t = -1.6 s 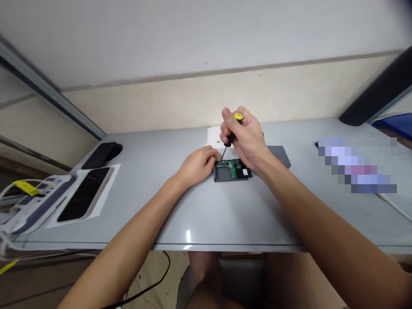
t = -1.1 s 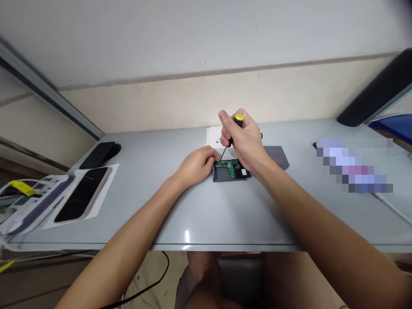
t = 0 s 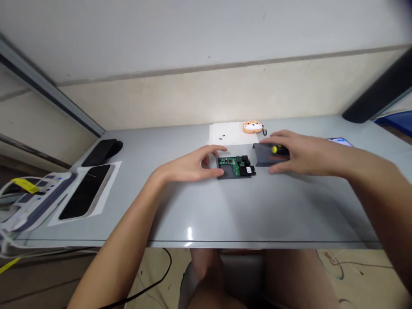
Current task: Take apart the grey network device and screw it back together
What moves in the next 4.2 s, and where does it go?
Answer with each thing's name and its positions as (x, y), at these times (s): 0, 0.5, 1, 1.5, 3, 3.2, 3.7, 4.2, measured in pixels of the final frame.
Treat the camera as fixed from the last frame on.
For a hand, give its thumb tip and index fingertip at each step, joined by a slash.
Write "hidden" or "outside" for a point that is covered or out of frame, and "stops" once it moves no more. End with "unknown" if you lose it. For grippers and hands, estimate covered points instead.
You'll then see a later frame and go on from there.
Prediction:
black and yellow screwdriver: (279, 150) (276, 156) (263, 131) (260, 126) (256, 127) (256, 127) (257, 127) (254, 128)
grey network device: (236, 167) (240, 163) (241, 160) (241, 158) (235, 148) stops
grey metal device cover: (268, 154) (258, 163) hidden hidden hidden hidden hidden hidden
left hand: (222, 172)/(226, 154) (230, 177)/(231, 153) (234, 179)/(231, 149) (232, 161)/(228, 152) (222, 137)/(212, 156) (223, 142)/(220, 153) (224, 153)/(224, 148) (223, 149)/(221, 141)
right hand: (266, 168)/(256, 148) (264, 174)/(251, 159) (245, 133)/(241, 131) (265, 104)/(256, 126) (264, 107)/(254, 126) (265, 106)/(255, 126) (272, 99)/(262, 122) (268, 100)/(258, 122)

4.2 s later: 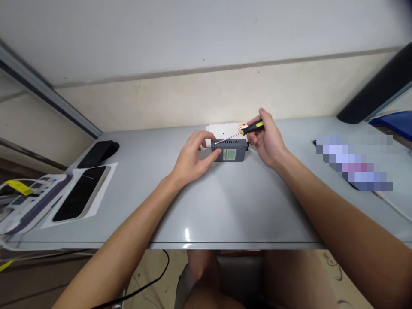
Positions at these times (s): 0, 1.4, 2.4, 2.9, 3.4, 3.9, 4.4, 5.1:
black and yellow screwdriver: (248, 130) (248, 129) (248, 130) (248, 128) (259, 125) (258, 130) (257, 131) (247, 130)
grey network device: (229, 150) (230, 151) (230, 150) (229, 151) (216, 150) (218, 150) (218, 150) (247, 168)
small black screw: (223, 134) (223, 134) (223, 134) (223, 134) (227, 133) (228, 142) (229, 144) hidden
left hand: (217, 150)/(216, 142) (216, 149)/(215, 145) (215, 148)/(214, 149) (212, 147)/(214, 148) (211, 148)/(214, 142) (217, 147)/(225, 144) (217, 147)/(227, 145) (241, 171)/(257, 165)
right hand: (261, 101)/(252, 124) (258, 104)/(251, 124) (259, 105)/(252, 125) (252, 112)/(247, 126) (269, 106)/(266, 123) (263, 112)/(265, 128) (261, 115)/(263, 128) (251, 118)/(246, 128)

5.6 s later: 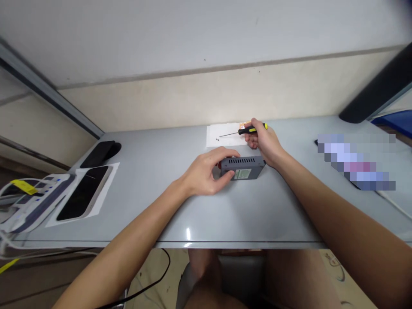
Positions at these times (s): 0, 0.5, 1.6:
black and yellow screwdriver: (247, 130) (250, 127) (262, 126)
grey network device: (243, 167) (237, 160) (237, 155)
small black screw: (218, 139) (222, 133) (229, 132)
left hand: (232, 172)/(241, 161) (228, 155)/(228, 152) (225, 150)/(221, 158)
right hand: (250, 119)/(243, 129) (259, 115)/(253, 125) (269, 112)/(271, 123)

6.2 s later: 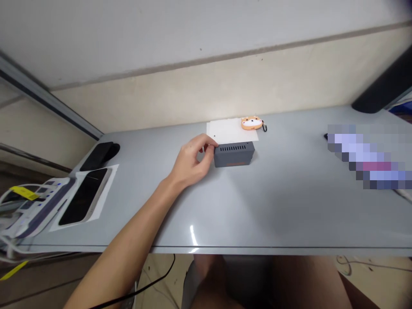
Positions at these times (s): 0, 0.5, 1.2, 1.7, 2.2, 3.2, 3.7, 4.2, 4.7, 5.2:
black and yellow screwdriver: hidden hidden (257, 119) (244, 135) (247, 128) (271, 129) (269, 132) (269, 130) stops
grey network device: (234, 154) (232, 154) (224, 152) (222, 155) (221, 155) (220, 153) (221, 154) (223, 154) (222, 154) (217, 153)
small black screw: (215, 135) (215, 135) (215, 135) (215, 135) (216, 126) (232, 141) hidden hidden hidden hidden
left hand: (209, 148)/(215, 152) (206, 150)/(213, 152) (213, 148)/(217, 149) (208, 147)/(215, 149) (219, 153)/(222, 149) (219, 153)/(224, 145) (219, 152)/(227, 145) (221, 153)/(229, 144) (220, 153)/(230, 145) (204, 160)/(215, 140)

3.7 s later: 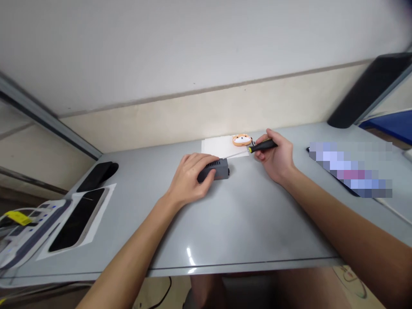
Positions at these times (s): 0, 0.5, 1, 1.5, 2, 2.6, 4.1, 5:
black and yellow screwdriver: (256, 149) (256, 147) (257, 147) (257, 145) (263, 141) (268, 159) (250, 168) (257, 157)
grey network device: (214, 170) (215, 170) (215, 170) (211, 169) (221, 167) (228, 170) stops
small black screw: hidden hidden hidden hidden hidden (218, 188) (222, 190) (222, 176)
left hand: (213, 169)/(219, 162) (214, 169)/(222, 161) (214, 170)/(223, 162) (199, 176)/(208, 158) (210, 169)/(206, 159) (213, 166)/(215, 164) (215, 170)/(219, 166) (217, 172)/(222, 173)
right hand: (264, 127)/(262, 143) (265, 126)/(261, 143) (265, 126)/(262, 143) (266, 125)/(265, 140) (274, 121)/(273, 137) (265, 139)/(266, 162) (247, 147)/(247, 169) (260, 136)/(255, 155)

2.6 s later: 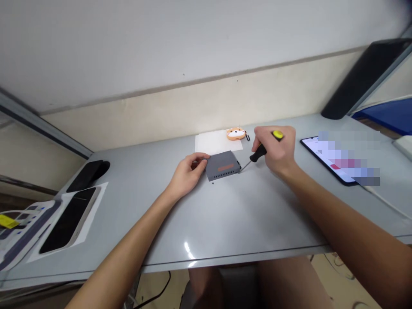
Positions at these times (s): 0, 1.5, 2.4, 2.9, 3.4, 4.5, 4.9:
black and yellow screwdriver: (260, 152) (243, 162) (250, 151) (253, 148) (255, 146) (252, 148) (256, 148)
grey network device: (223, 165) (222, 164) (224, 164) (222, 165) (222, 165) (215, 180) (214, 181)
small black screw: (213, 183) (215, 185) (216, 171) (207, 145) (203, 149) hidden hidden
left hand: (207, 161)/(209, 159) (209, 165)/(213, 161) (211, 167)/(216, 168) (203, 147)/(205, 148) (196, 149)/(200, 152) (204, 170)/(212, 161) (204, 169)/(212, 164)
right hand: (258, 132)/(259, 155) (239, 140)/(240, 163) (253, 128)/(248, 148) (259, 125)/(253, 143) (262, 124)/(255, 141) (258, 129)/(251, 145) (259, 130)/(254, 145)

